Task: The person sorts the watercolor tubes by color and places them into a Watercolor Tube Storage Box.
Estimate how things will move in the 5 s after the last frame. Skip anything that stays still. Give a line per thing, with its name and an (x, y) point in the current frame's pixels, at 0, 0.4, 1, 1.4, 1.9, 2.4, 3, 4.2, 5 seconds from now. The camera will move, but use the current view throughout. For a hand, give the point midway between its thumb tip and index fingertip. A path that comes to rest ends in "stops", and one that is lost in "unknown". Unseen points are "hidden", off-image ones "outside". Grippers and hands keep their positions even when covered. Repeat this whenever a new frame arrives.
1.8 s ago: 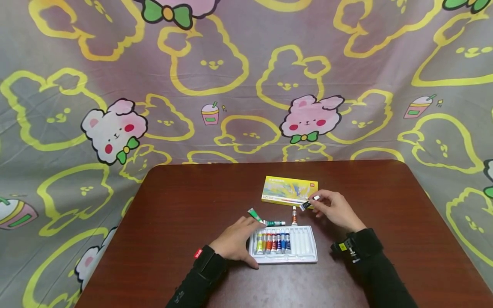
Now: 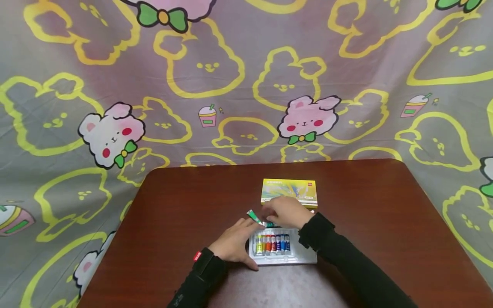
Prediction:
light green paint tube: (255, 217) (255, 218) (254, 202) (276, 199) (286, 207) (288, 207) (294, 236) (292, 244) (292, 244)
right hand: (254, 214) (242, 220) (244, 204) (260, 192) (272, 202) (275, 203) (280, 231) (278, 239) (279, 236)

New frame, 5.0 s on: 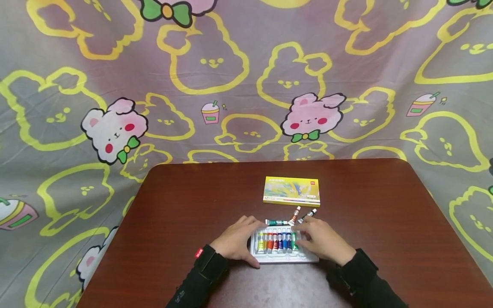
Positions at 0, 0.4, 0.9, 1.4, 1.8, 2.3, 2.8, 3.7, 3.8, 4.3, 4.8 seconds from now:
dark green paint tube: (277, 222) (277, 222) (275, 223) (279, 208) (289, 202) (298, 202) (297, 200) (299, 234) (299, 239) (300, 241) (300, 242)
right hand: (281, 234) (272, 219) (267, 221) (270, 207) (277, 201) (283, 190) (283, 197) (284, 229) (285, 234) stops

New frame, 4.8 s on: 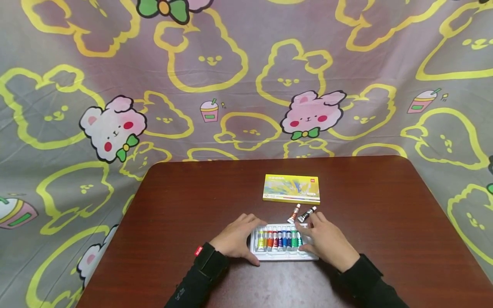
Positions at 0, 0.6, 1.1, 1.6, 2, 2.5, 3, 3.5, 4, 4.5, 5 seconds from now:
brown paint tube: (294, 214) (294, 214) (294, 214) (296, 211) (298, 200) (309, 194) (312, 195) (308, 198) (306, 200) (305, 202) (304, 227)
right hand: (285, 235) (285, 234) (280, 212) (280, 216) (281, 204) (295, 189) (298, 185) (290, 192) (290, 192) (288, 198) (288, 222)

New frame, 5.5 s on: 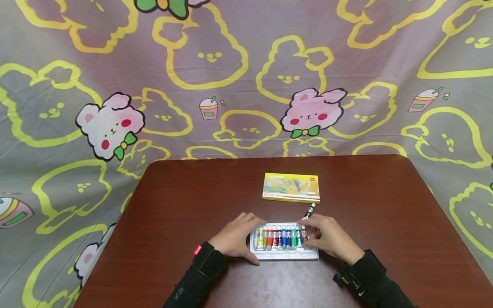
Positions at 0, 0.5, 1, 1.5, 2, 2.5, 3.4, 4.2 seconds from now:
black paint tube: (309, 212) (309, 212) (309, 212) (309, 212) (312, 210) (313, 204) (319, 192) (312, 220)
right hand: (287, 231) (289, 233) (290, 234) (295, 215) (295, 214) (295, 200) (302, 184) (295, 216)

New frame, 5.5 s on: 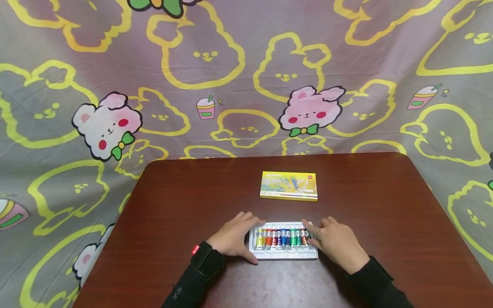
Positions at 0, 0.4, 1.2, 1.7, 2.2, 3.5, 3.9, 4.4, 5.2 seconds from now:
light green paint tube: (293, 239) (293, 239) (293, 239) (297, 247) (294, 271) (286, 276) stops
dark green paint tube: (298, 239) (298, 239) (298, 239) (302, 248) (296, 277) (287, 281) stops
brown paint tube: (303, 239) (303, 239) (303, 239) (307, 250) (298, 281) (287, 288) stops
black paint tube: (308, 235) (308, 237) (309, 239) (312, 252) (300, 285) (287, 294) stops
white plastic paint tray: (283, 240) (283, 240) (283, 240) (284, 246) (287, 257) (284, 263) stops
left hand: (252, 239) (253, 239) (253, 239) (252, 234) (255, 227) (264, 236) (265, 249) unknown
right hand: (291, 230) (291, 229) (286, 237) (288, 248) (297, 273) (290, 192) (275, 189) (280, 190) (280, 187)

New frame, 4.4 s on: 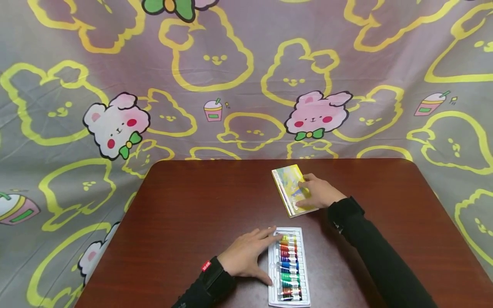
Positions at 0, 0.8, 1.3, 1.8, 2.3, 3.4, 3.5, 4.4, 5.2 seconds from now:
brown paint tube: (290, 292) (290, 292) (291, 292) (296, 279) (296, 274) (289, 275) (289, 275) (291, 268) (293, 259)
black paint tube: (290, 298) (290, 298) (291, 298) (296, 285) (297, 280) (289, 280) (289, 280) (290, 273) (293, 263)
white plastic paint tray: (288, 266) (288, 266) (289, 265) (294, 255) (294, 251) (289, 252) (290, 252) (291, 247) (291, 240)
yellow watercolor box sleeve: (294, 190) (293, 189) (292, 189) (289, 191) (289, 192) (291, 194) (291, 194) (291, 198) (289, 204)
right hand: (284, 193) (285, 190) (283, 170) (280, 174) (280, 175) (284, 177) (284, 177) (287, 181) (281, 184)

